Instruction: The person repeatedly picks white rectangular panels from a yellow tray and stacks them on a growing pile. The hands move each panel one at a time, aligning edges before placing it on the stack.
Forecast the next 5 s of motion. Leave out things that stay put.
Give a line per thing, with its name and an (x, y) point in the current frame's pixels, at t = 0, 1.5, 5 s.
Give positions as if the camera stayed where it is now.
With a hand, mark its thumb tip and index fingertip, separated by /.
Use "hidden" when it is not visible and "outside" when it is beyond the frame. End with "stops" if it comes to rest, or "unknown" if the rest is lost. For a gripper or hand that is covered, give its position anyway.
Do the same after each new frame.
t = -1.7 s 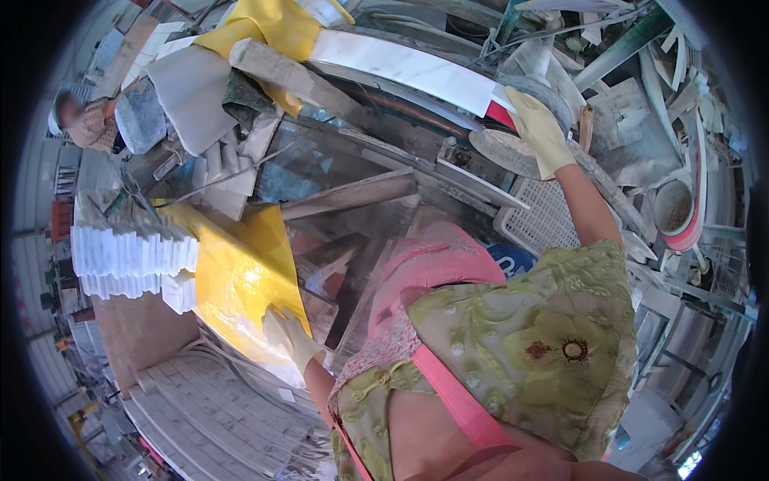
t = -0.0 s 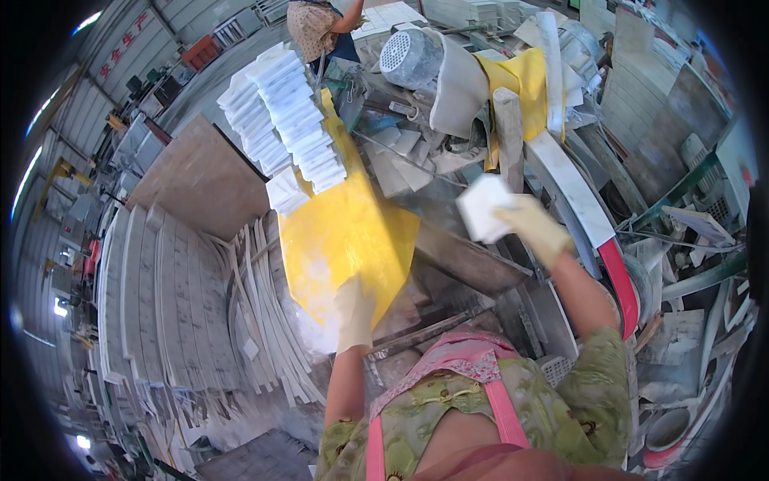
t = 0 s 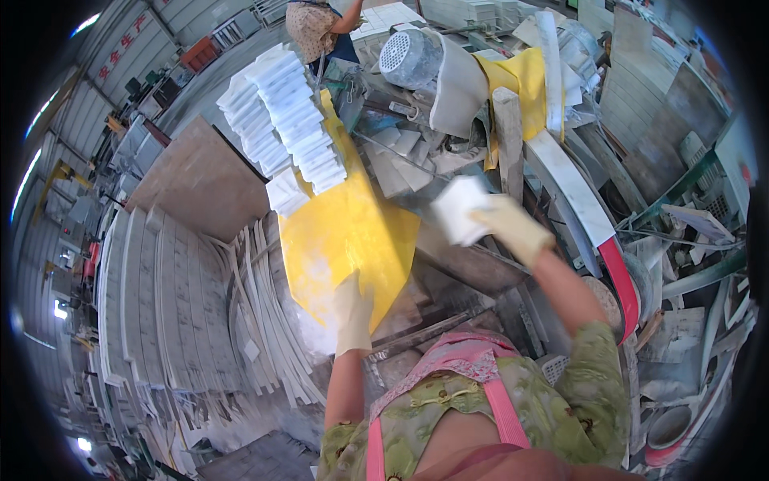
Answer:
left hand: (368, 283)/(355, 273) (309, 318)/(297, 326) (306, 294)/(304, 294)
right hand: (481, 217)/(475, 218) (576, 224)/(586, 205) (597, 247)/(598, 218)

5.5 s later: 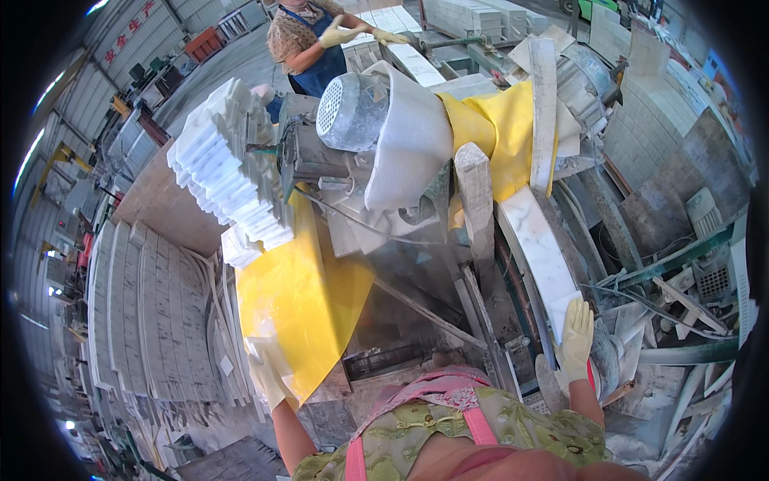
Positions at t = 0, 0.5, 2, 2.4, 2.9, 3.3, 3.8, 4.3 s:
white marble tile: (567, 316) (567, 316) (363, 318) (275, 343) (272, 344) (271, 341) hidden hidden
left hand: (262, 353)/(256, 347) (258, 353)/(256, 349) (259, 338)/(266, 339) (255, 342)/(271, 351) (270, 342)/(271, 347) stops
right hand: (560, 336)/(576, 301) (562, 338)/(575, 306) (361, 323)/(354, 320) (269, 355)/(274, 340) (276, 361)/(278, 346) (277, 349)/(281, 340) (310, 361)/(306, 347) (551, 314)/(573, 301)

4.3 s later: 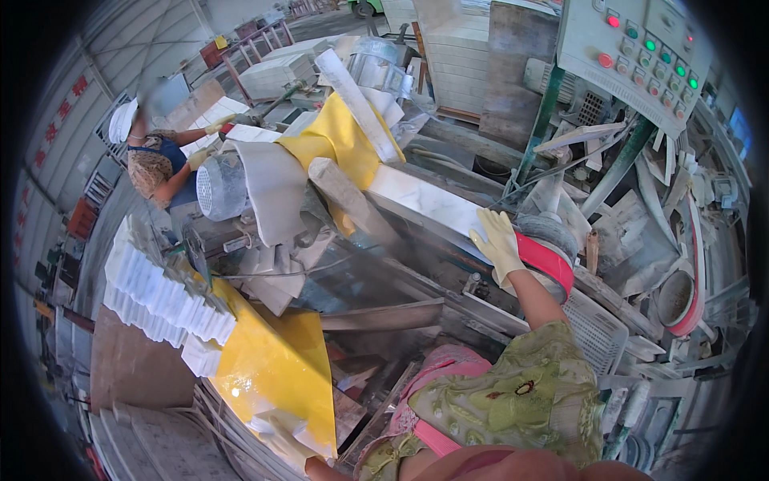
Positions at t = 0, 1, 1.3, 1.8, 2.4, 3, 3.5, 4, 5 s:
right hand: (469, 235)/(478, 213) (472, 250)/(483, 226) (474, 250)/(486, 226) (476, 252)/(489, 227) (479, 255)/(493, 230) (482, 256)/(497, 231) (483, 252)/(499, 231) (518, 253)/(504, 237) (494, 234)/(481, 222)

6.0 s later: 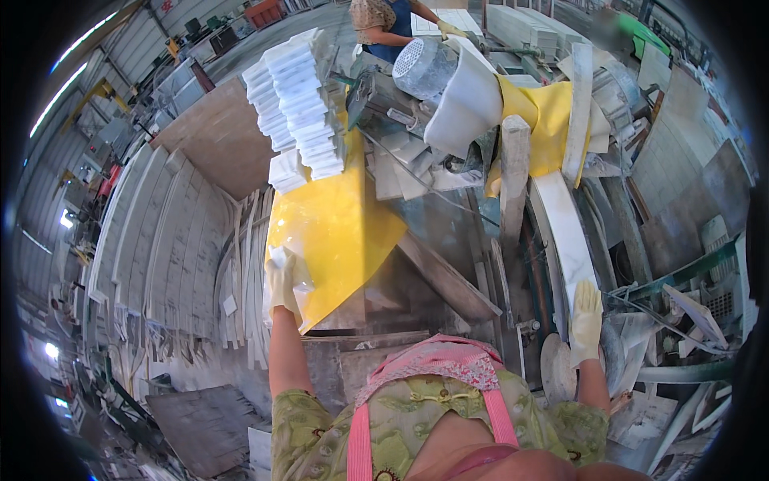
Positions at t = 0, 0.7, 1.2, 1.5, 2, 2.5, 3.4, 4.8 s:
white marble tile: (584, 301) (584, 301) (590, 300) (523, 256) (304, 246) (294, 252) hidden hidden
right hand: (578, 309)/(583, 282) (575, 318)/(583, 288) (591, 308)/(601, 287) (541, 257)/(546, 250) (303, 248)/(310, 242) (292, 256)/(301, 249) (439, 251)/(441, 236) (565, 290)/(589, 285)

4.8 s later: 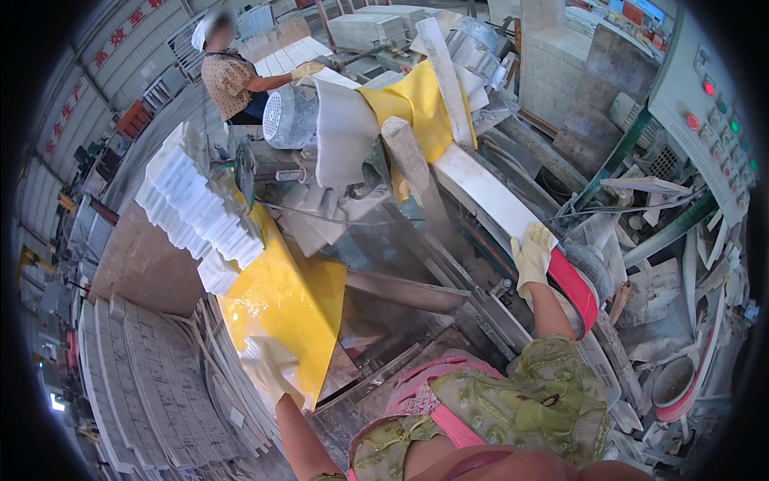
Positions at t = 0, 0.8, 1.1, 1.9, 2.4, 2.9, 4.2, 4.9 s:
white marble tile: (536, 238) (536, 238) (536, 238) (536, 238) (536, 238) (546, 246) hidden (257, 337)
small bunch of white marble tiles: (268, 358) (268, 358) (268, 358) (268, 358) (268, 358) (268, 358) (268, 358) (268, 341)
left hand: (263, 346)/(246, 349) (264, 344)/(250, 347) (262, 344)/(250, 350) (267, 348)/(246, 357) (265, 347)/(247, 352) (261, 344)/(250, 349) (268, 341)/(259, 352) (268, 328)/(253, 347)
right hand: (514, 240)/(533, 223) (519, 246)/(537, 230) (521, 249)/(539, 235) (527, 247)/(546, 236) (558, 279)/(552, 250) (553, 270)/(549, 246) (510, 199)/(507, 192) (275, 322)/(282, 317)

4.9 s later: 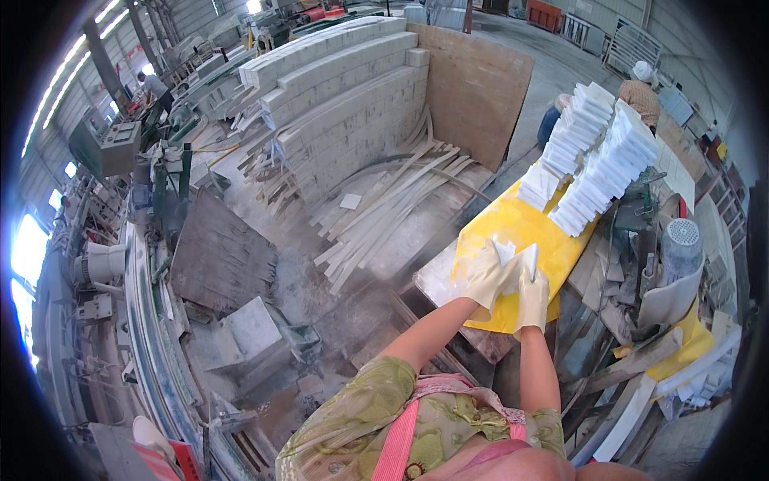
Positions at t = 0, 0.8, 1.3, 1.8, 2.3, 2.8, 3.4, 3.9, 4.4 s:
white marble tile: (529, 262) (512, 258) hidden hidden hidden hidden hidden hidden hidden
left hand: (519, 261)/(485, 241) (514, 267)/(481, 241) (510, 272)/(478, 237) (514, 267)/(486, 238) (516, 263)/(488, 248) (525, 269)/(493, 246) (497, 264)/(472, 233) stops
right hand: (526, 267)/(524, 270) (494, 288)/(511, 266) (498, 290)/(510, 274) (489, 286)/(503, 278) (529, 319)/(540, 307) (580, 455)/(592, 463) (579, 456)/(588, 466) (580, 458)/(584, 467) (577, 462)/(582, 471)

